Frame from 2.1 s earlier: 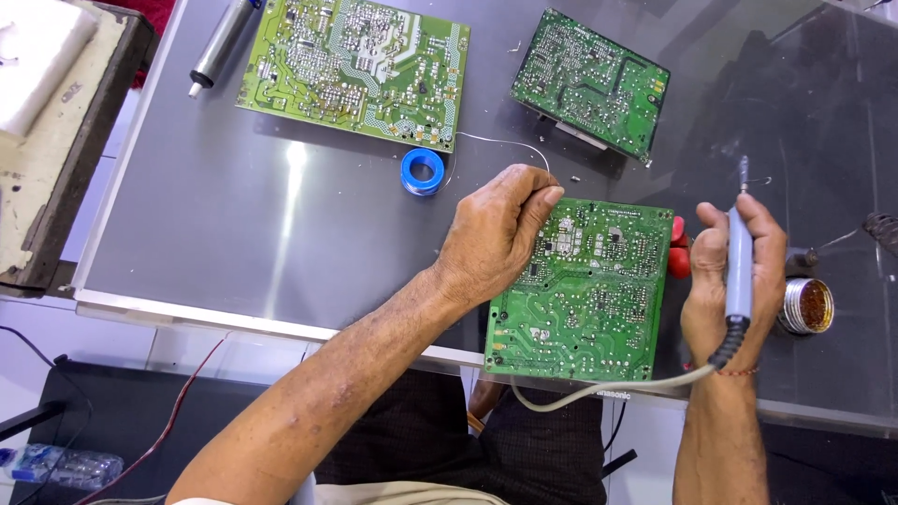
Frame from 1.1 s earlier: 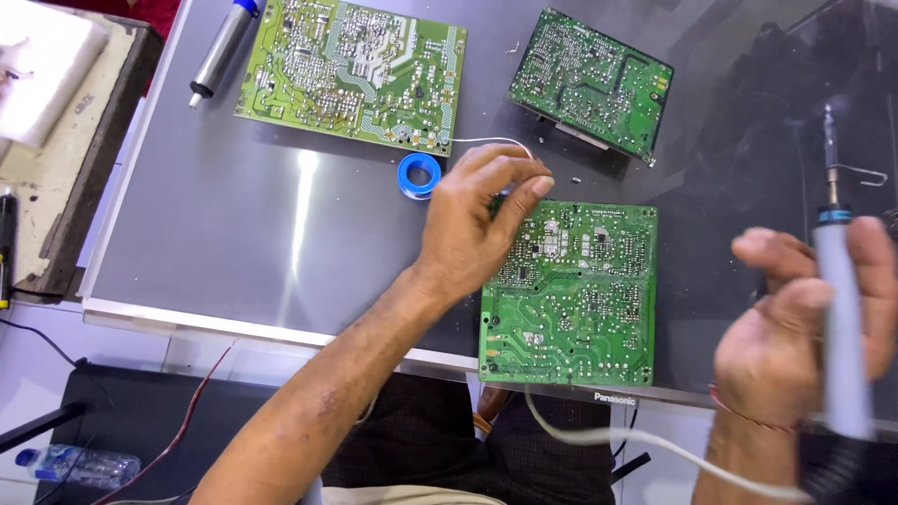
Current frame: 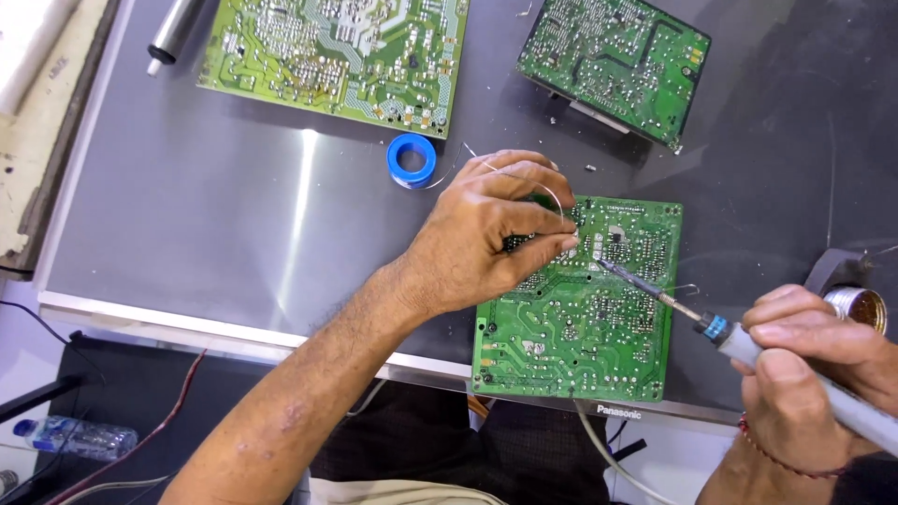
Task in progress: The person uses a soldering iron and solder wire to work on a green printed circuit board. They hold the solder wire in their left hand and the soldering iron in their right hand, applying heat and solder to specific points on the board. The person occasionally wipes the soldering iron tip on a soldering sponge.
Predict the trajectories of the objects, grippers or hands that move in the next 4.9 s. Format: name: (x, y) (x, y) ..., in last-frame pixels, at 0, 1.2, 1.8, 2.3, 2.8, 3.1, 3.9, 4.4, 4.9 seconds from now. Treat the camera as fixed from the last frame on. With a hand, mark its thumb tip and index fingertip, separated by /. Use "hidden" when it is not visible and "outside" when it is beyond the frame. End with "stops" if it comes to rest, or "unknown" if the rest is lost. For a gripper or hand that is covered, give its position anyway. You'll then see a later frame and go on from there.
blue-grey soldering iron: (765, 356) (744, 352) (744, 349) (745, 337) (743, 329) stops
right hand: (771, 355)/(776, 337) (730, 334)/(739, 326) (727, 327)/(734, 316) (732, 319)/(740, 306) (734, 314)/(736, 299) (738, 313)/(743, 299) (729, 314)/(737, 301) (731, 313)/(736, 301) (738, 313)/(743, 298)

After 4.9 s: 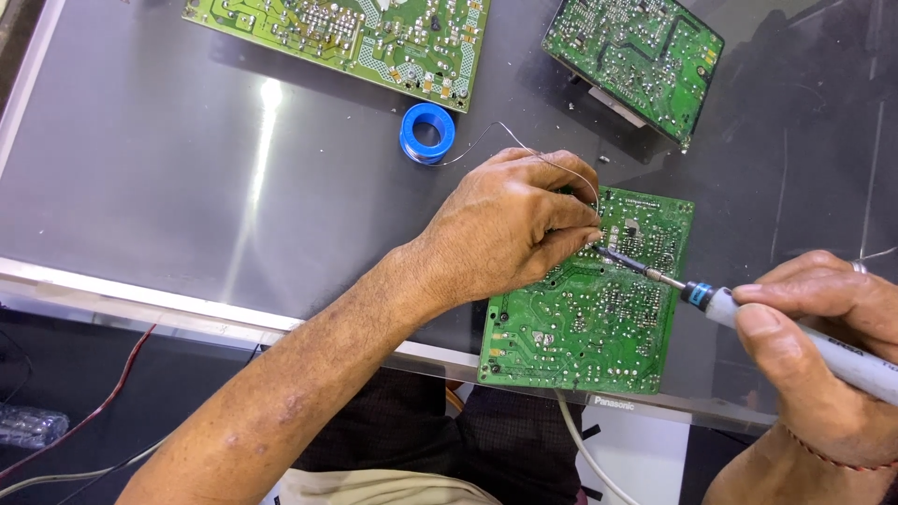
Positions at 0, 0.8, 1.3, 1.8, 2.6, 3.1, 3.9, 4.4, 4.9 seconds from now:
blue-grey soldering iron: (761, 328) (763, 323) (761, 326) (761, 335) (760, 335) (759, 335) (759, 335) (755, 355) (761, 344)
right hand: (751, 312)/(756, 298) (762, 314)/(768, 299) (756, 313)/(766, 299) (741, 315)/(750, 304) (745, 315)/(751, 304) (742, 316)/(748, 304) (739, 318)/(748, 307) (725, 335)/(735, 317) (742, 324)/(760, 315)

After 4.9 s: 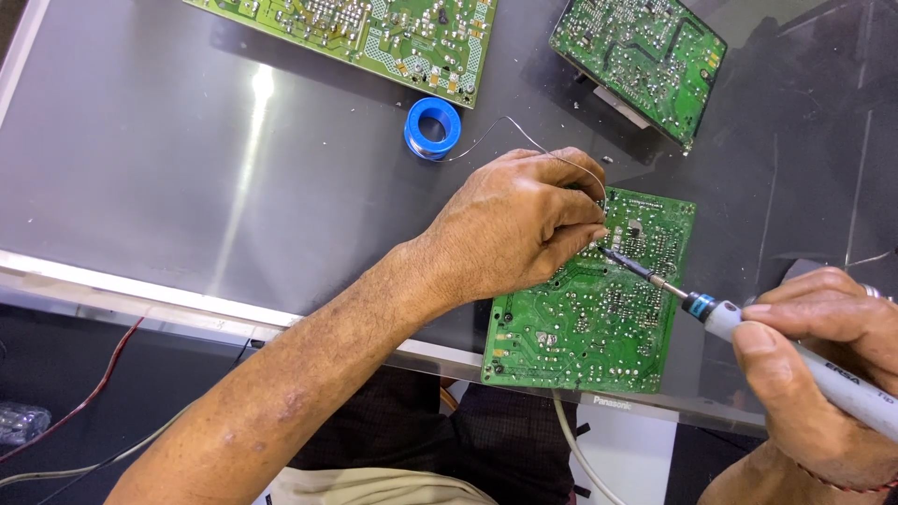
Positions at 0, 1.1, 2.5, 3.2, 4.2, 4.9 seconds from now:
blue-grey soldering iron: (763, 346) (761, 353) (759, 366) stops
right hand: (745, 327)/(763, 318) (742, 328)/(760, 323) (731, 336)/(749, 329) (723, 343)/(746, 333) (724, 339)/(746, 332) (732, 334)/(751, 330)

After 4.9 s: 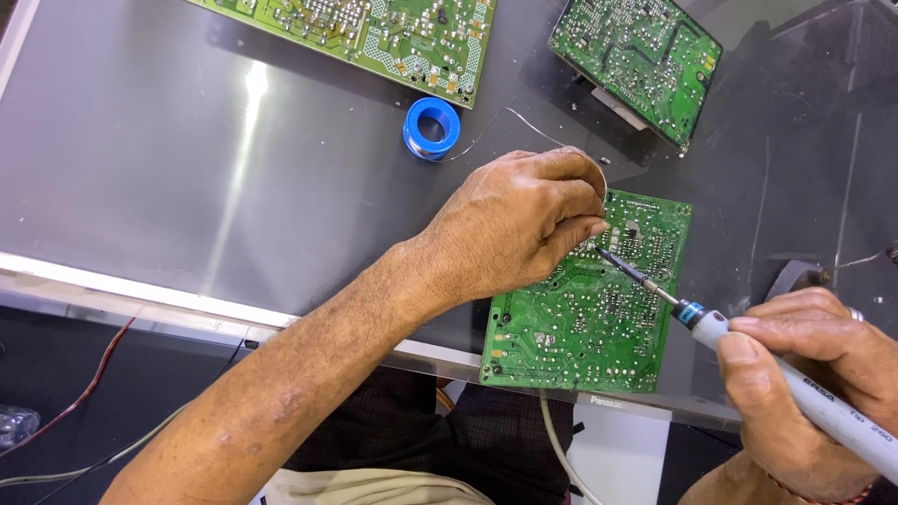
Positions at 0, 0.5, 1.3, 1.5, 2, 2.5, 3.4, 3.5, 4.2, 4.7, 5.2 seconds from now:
blue-grey soldering iron: (758, 365) (758, 368) (757, 366) (758, 366) (757, 366) (757, 364) (758, 363) (759, 362) (788, 344) (746, 364) (777, 383)
strand of solder wire: (564, 144) (564, 144) (562, 145) (562, 144) (562, 145) (562, 144) (563, 146) (563, 145) (564, 126) stops
left hand: (602, 225)/(595, 221) (602, 225)/(595, 221) (603, 225)/(598, 220) (603, 225)/(598, 220) (602, 227)/(595, 222) (605, 226)/(595, 222) (602, 227)/(594, 223) (602, 227)/(594, 223) (608, 207)/(596, 208) (617, 220)/(606, 217) (612, 215)/(597, 213)
right hand: (729, 334)/(747, 330) (730, 339)/(748, 331) (725, 330)/(739, 329) (726, 330)/(740, 329) (726, 333)/(744, 329) (727, 332)/(745, 327) (728, 331)/(749, 326) (727, 332)/(748, 327) (793, 338)/(786, 324) (739, 339)/(750, 337) (776, 368)/(782, 368)

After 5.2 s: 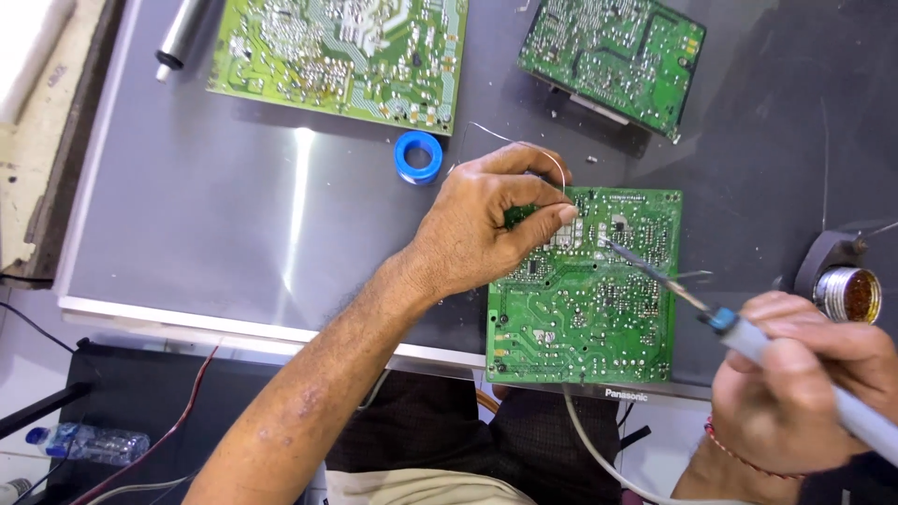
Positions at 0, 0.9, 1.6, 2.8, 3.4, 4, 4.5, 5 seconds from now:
blue-grey soldering iron: (779, 361) (833, 331) (787, 302) (771, 305) (770, 301) (770, 304) (759, 316) (752, 322)
left hand: (573, 214)/(567, 212) (573, 189)/(576, 184) (584, 208)/(588, 200) stops
right hand: (775, 345)/(784, 346) (856, 378)/(845, 319) (785, 276)/(773, 279) (765, 276)/(762, 290) (751, 277)/(750, 283) (737, 278)/(740, 277) (725, 289)/(730, 283) (716, 295)/(724, 286)

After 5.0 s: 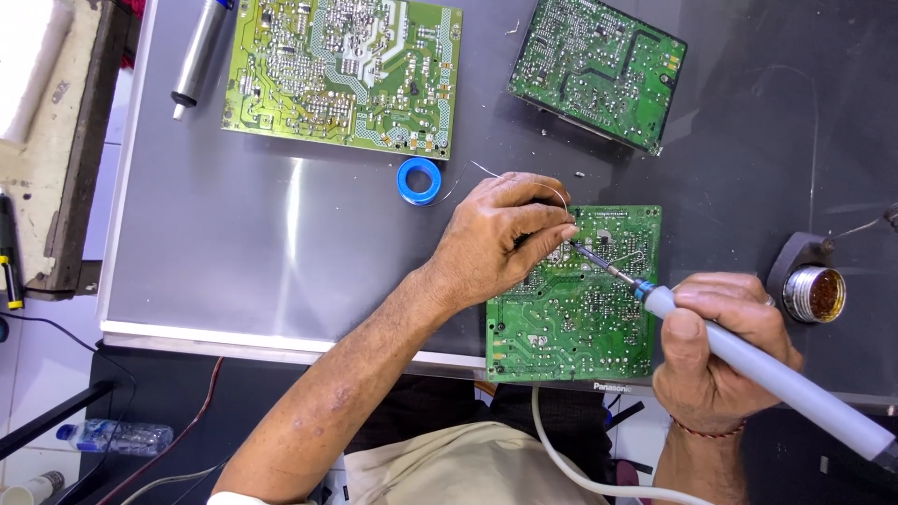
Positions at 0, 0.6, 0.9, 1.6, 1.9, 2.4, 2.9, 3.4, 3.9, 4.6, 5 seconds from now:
blue-grey soldering iron: (710, 335) (712, 338) (711, 337) (714, 335) (712, 335) (710, 339) (712, 338) (712, 338) (732, 344) (718, 344) (712, 345)
right hand: (680, 313)/(689, 301) (682, 315)/(694, 303) (684, 315)/(692, 303) (687, 310)/(697, 301) (684, 312)/(692, 301) (682, 316)/(691, 304) (684, 315)/(696, 305) (685, 317)/(696, 304) (709, 325)/(718, 316) (691, 324)/(701, 312) (684, 325)/(696, 314)

